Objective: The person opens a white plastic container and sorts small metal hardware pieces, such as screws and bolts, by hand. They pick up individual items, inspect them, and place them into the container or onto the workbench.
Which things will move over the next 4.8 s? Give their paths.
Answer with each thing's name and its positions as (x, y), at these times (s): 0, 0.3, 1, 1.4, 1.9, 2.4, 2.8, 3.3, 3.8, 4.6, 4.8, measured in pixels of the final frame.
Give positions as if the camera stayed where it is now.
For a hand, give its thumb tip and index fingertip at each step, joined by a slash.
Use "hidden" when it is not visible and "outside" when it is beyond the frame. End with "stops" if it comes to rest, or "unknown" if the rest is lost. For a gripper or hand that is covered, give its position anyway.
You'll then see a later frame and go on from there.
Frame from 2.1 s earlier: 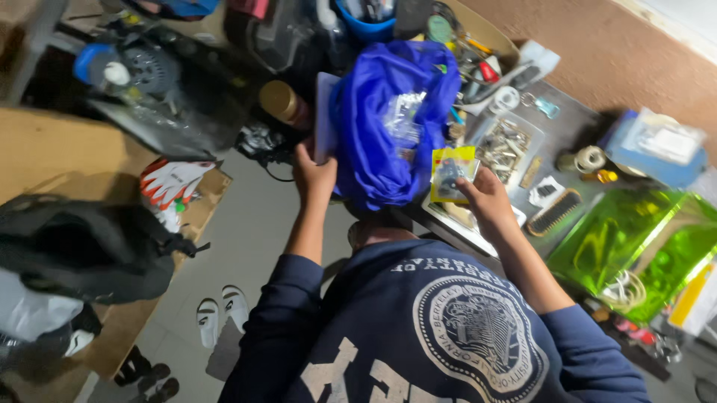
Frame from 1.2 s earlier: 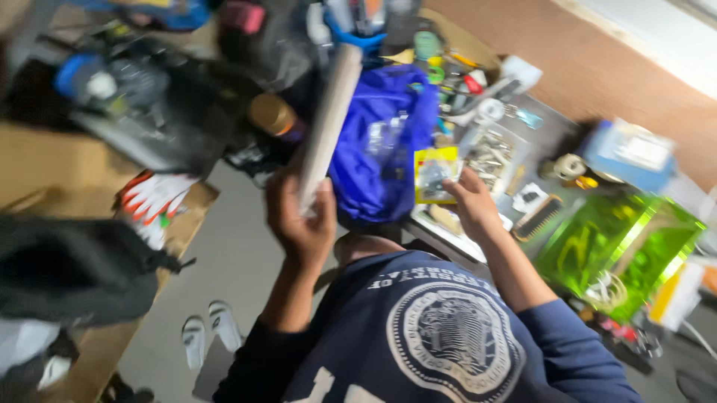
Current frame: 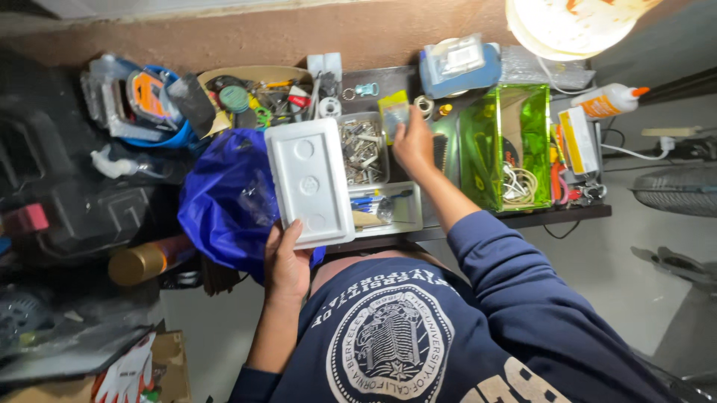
white plastic lid: (310, 182) (322, 182) (409, 178) (387, 179) (357, 174) (325, 189) (292, 187) (319, 177) (356, 176) (328, 183) (321, 181)
yellow hardware packet: (395, 115) (406, 150) (614, 175) (540, 137) (550, 142) stops
small brass hinge: (392, 144) (392, 144) (392, 144) (392, 144) (392, 144) (392, 144) (395, 151) (399, 161) (525, 167) hidden hidden
left hand: (301, 217)/(292, 203) (312, 215)/(303, 201) (382, 204)/(382, 189) (369, 207)/(366, 192) (345, 208)/(340, 192) (319, 219)/(310, 209) (288, 221)/(280, 209) (312, 209)/(302, 198) (347, 209)/(337, 192) (334, 215)/(317, 197) (328, 212)/(310, 198)
right hand: (401, 125)/(409, 108) (413, 157)/(421, 143) (621, 187)/(633, 172) (551, 143)/(557, 138) (558, 172)/(554, 165) (389, 152)/(393, 148) (401, 141)/(400, 140) (400, 162)/(400, 149) (526, 172)/(533, 154) (598, 129)/(599, 122) (512, 145)/(509, 138)

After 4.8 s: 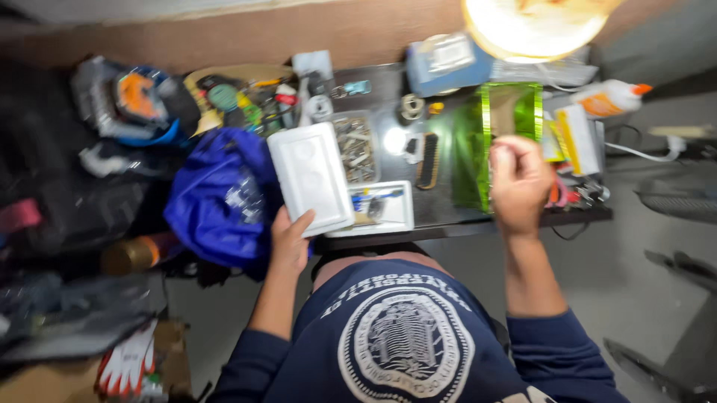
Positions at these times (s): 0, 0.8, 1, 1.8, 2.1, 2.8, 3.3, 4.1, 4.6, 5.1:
white plastic lid: (311, 179) (328, 124) (319, 129) (306, 129) (302, 129) (329, 130) (328, 151) (342, 171) (342, 174) (328, 185)
wooden brush with black bristles: (427, 161) (427, 161) (427, 161) (427, 161) (427, 161) (427, 161) (427, 161) (447, 156) hidden hidden
left hand: (317, 211)/(301, 195) (330, 164)/(317, 148) (324, 168)/(312, 153) (312, 161)/(304, 159) (310, 162)/(299, 154) (332, 167)/(320, 154) (336, 188)/(323, 171) (337, 200)/(326, 182) (339, 203)/(328, 184) (329, 213)/(318, 198)
right hand: (503, 147)/(499, 140) (280, 283)/(279, 270) (279, 276)/(279, 266) (295, 260)/(280, 248) (294, 282)/(301, 277) (351, 243)/(344, 239) (430, 185)/(427, 177) (434, 185)/(441, 177) (420, 162)/(421, 153) (411, 153)/(410, 141)

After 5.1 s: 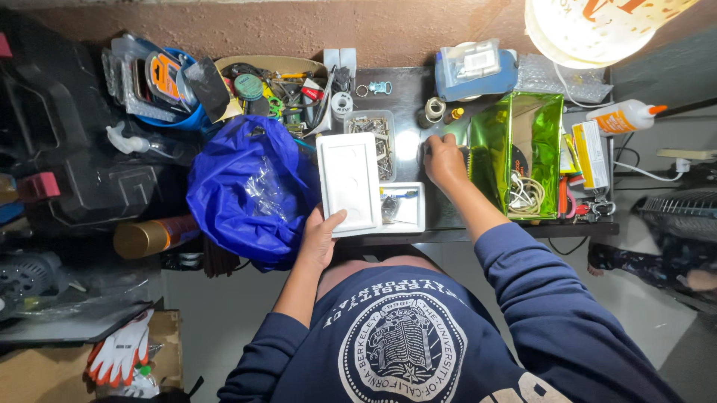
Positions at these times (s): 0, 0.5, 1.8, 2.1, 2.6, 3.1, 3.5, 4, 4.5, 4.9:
white plastic lid: (348, 184) (371, 185) (383, 188) (385, 187) (365, 189) (372, 181) (362, 175) (357, 180) (358, 177) (367, 178)
metal pipe fitting: (432, 112) (432, 112) (432, 112) (432, 112) (437, 113) (433, 120) (419, 102) (407, 67) stops
left hand: (349, 212)/(337, 196) (365, 211)/(356, 196) (375, 215)/(366, 200) (377, 213)/(368, 198) (358, 215)/(351, 200) (362, 206)/(355, 190) (355, 201)/(348, 186) (344, 203)/(341, 190) (345, 200)/(342, 186) (357, 203)/(351, 185)
right hand: (428, 159)/(428, 147) (433, 162)/(444, 137) (453, 171)/(455, 164) (440, 137)/(454, 117) (427, 119)/(440, 107) (429, 126)/(435, 104) (409, 107)/(415, 79) (402, 71)/(416, 60) (399, 101)/(410, 79) (460, 126)/(473, 112)

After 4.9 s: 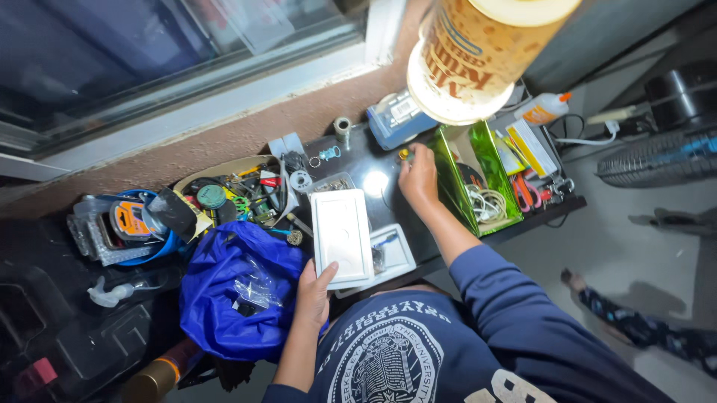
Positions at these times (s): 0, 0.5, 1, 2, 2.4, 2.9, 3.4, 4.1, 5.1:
white plastic lid: (342, 237) (351, 244) (348, 241) (330, 249) (330, 248) (327, 237) (338, 235) (361, 235) (390, 206)
small amber bottle with yellow cap: (403, 154) (402, 154) hidden hidden hidden (356, 128) stops
left hand: (341, 264)/(330, 248) (345, 268)/(336, 255) (344, 266)/(334, 253) (333, 274)/(323, 262) (333, 273)/(322, 259) (331, 257)/(320, 246) (339, 255)/(327, 245) (357, 251)/(345, 241) (389, 231)/(380, 223)
right hand: (405, 163)/(411, 149) (402, 158)/(403, 149) (404, 160)/(406, 156) (365, 119)/(360, 116) (366, 118)/(362, 120) (379, 222)/(377, 216) (382, 236)/(379, 229) (398, 196)/(397, 195) (421, 225)/(422, 209)

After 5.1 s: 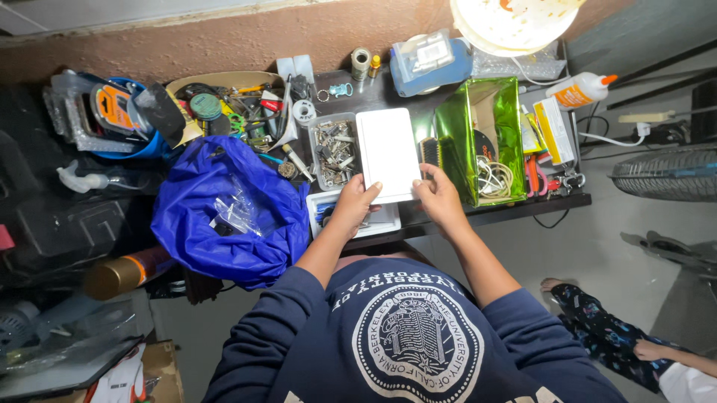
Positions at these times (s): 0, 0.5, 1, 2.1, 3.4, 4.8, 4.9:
white plastic lid: (389, 154) (399, 133) (385, 124) stops
thin metal pin: hidden hidden hidden (346, 172) (296, 152) hidden hidden
left hand: (381, 183)/(373, 174) (331, 195)/(322, 180) (282, 199)/(266, 178) (250, 122)/(252, 128) (283, 139)/(282, 139) (388, 199)/(387, 195) (383, 195)/(383, 188)
right hand: (416, 184)/(420, 168) (422, 164)/(428, 150) (405, 161)/(411, 146) (346, 179)/(347, 171) (303, 164)/(296, 156) (487, 157)/(484, 149) (434, 163)/(429, 154)

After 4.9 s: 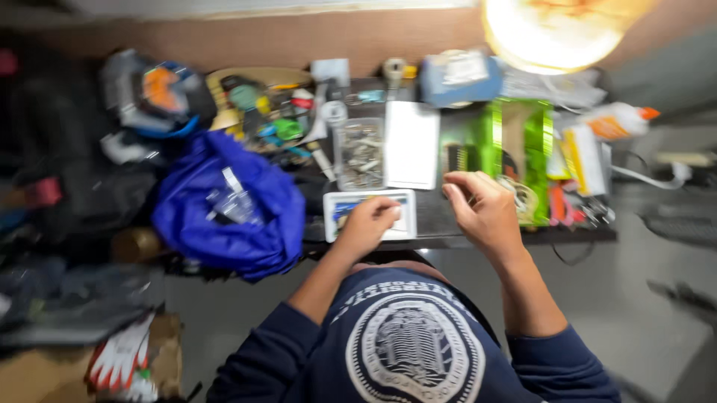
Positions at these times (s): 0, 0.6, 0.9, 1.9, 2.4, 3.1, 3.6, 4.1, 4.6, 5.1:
teal handled tool: hidden (280, 141) (299, 137) (293, 159) (286, 176) (363, 192) (368, 187) (381, 192) (376, 193) (326, 161)
thin orange-yellow tool: (285, 86) (285, 86) (285, 86) (285, 86) (285, 86) (285, 86) (280, 79) (276, 70) (270, 60) (293, 133)
left hand: (397, 210)/(398, 203) (298, 210)/(301, 208) (290, 200)/(291, 198) (267, 144)/(272, 143) (265, 162)/(272, 157) (339, 192)/(344, 180) (291, 88)/(296, 97) (299, 80)/(303, 87) (269, 69)/(264, 74) (293, 151)/(296, 151)
right hand: (447, 186)/(443, 177) (276, 164)/(279, 151) (301, 148)/(300, 142) (316, 98)/(325, 108) (319, 87)/(327, 99) (339, 165)/(338, 173) (331, 158)/(335, 171) (347, 162)/(348, 170) (337, 160)/(340, 166) (277, 140)/(278, 137)

